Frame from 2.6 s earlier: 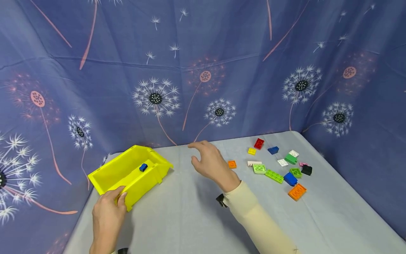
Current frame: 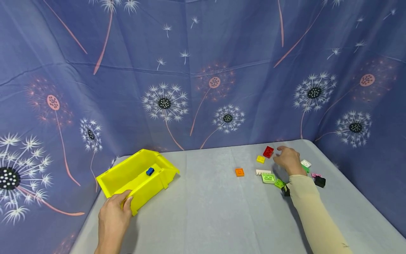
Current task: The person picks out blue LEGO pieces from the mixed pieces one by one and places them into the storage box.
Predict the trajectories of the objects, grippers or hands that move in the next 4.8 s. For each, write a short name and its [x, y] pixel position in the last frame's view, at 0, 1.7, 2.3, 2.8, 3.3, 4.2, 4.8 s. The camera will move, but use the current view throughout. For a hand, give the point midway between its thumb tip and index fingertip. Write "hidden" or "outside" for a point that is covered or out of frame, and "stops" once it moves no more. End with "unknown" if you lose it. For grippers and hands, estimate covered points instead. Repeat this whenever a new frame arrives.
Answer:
small flat blue LEGO brick: hidden [278, 158] [277, 151] [260, 142] [228, 141] [177, 158] [146, 170]
right hand: [283, 155] [286, 162] [281, 154] [261, 143] [229, 141] [178, 159] [147, 172]

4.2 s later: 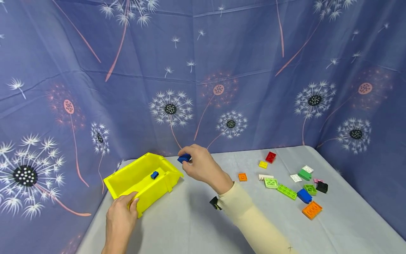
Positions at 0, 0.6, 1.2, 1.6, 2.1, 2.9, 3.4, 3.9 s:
small flat blue LEGO brick: [184, 158] [155, 169] [144, 176] [142, 179] hidden hidden hidden hidden
right hand: [184, 161] [154, 172] [143, 178] [143, 180] [143, 182] [146, 176] [158, 167] [185, 162]

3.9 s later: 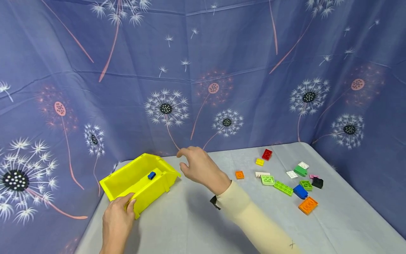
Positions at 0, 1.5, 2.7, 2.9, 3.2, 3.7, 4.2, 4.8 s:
larger blue LEGO brick: [301, 192] [301, 192] [298, 187] [298, 187] [296, 187] [297, 187] [299, 182] [296, 168]
right hand: [182, 162] [295, 170] [302, 191] [302, 191] [301, 191] [303, 191] [304, 186] [298, 169]

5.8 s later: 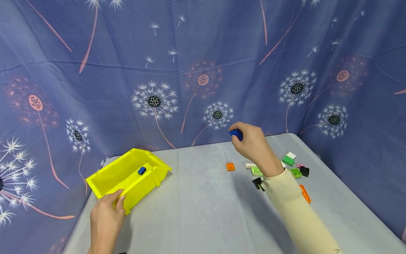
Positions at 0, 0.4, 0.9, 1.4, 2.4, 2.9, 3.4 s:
larger blue LEGO brick: [236, 134] [210, 127] [169, 137] [137, 157] [123, 187] stops
right hand: [235, 134] [208, 126] [168, 138] [138, 159] [131, 174] [133, 169] unknown

